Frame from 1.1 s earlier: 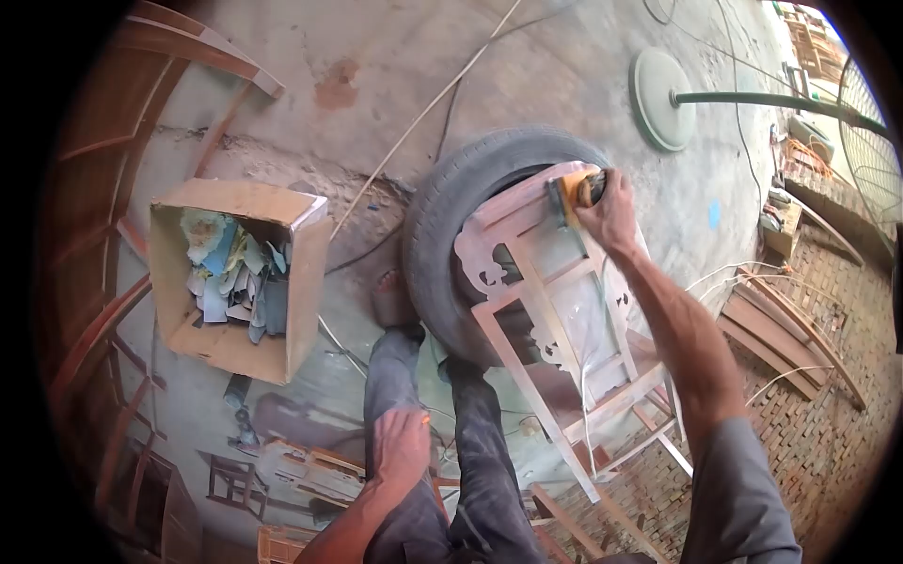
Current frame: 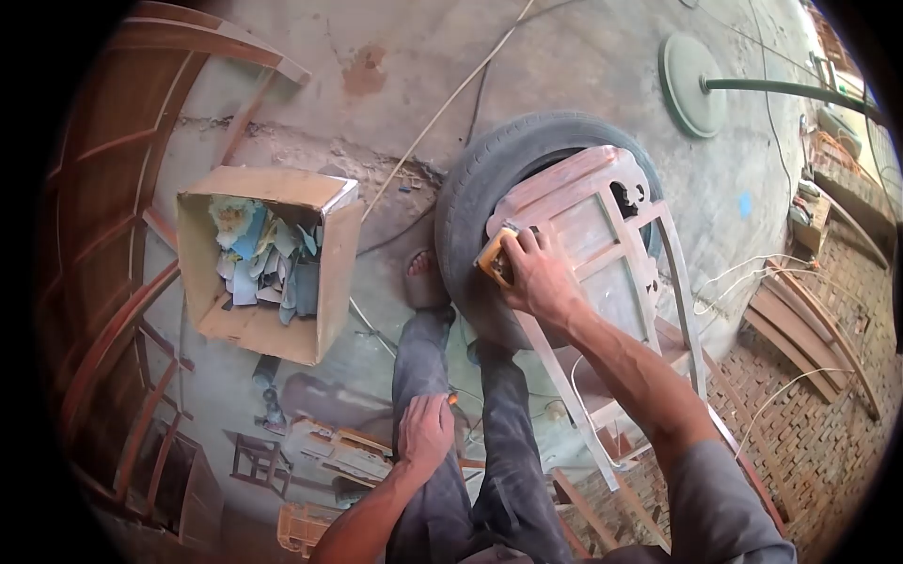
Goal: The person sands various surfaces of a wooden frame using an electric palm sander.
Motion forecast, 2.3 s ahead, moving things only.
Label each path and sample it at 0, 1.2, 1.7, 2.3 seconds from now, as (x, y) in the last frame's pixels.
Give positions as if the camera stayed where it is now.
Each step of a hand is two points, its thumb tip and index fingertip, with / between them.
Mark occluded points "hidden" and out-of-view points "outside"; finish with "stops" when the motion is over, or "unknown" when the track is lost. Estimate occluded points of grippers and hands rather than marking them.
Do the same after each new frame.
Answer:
yellow electric palm sander: (501, 255) (501, 291) (586, 325) (620, 493)
small orange and black hand tool: (451, 400) (435, 410) (445, 421) hidden
left hand: (446, 405)/(446, 399) (442, 404)/(441, 396) (454, 419)/(449, 407) (378, 497)/(365, 481)
right hand: (513, 291)/(507, 241) (499, 323)/(512, 278) (570, 350)/(597, 324) (610, 501)/(630, 488)

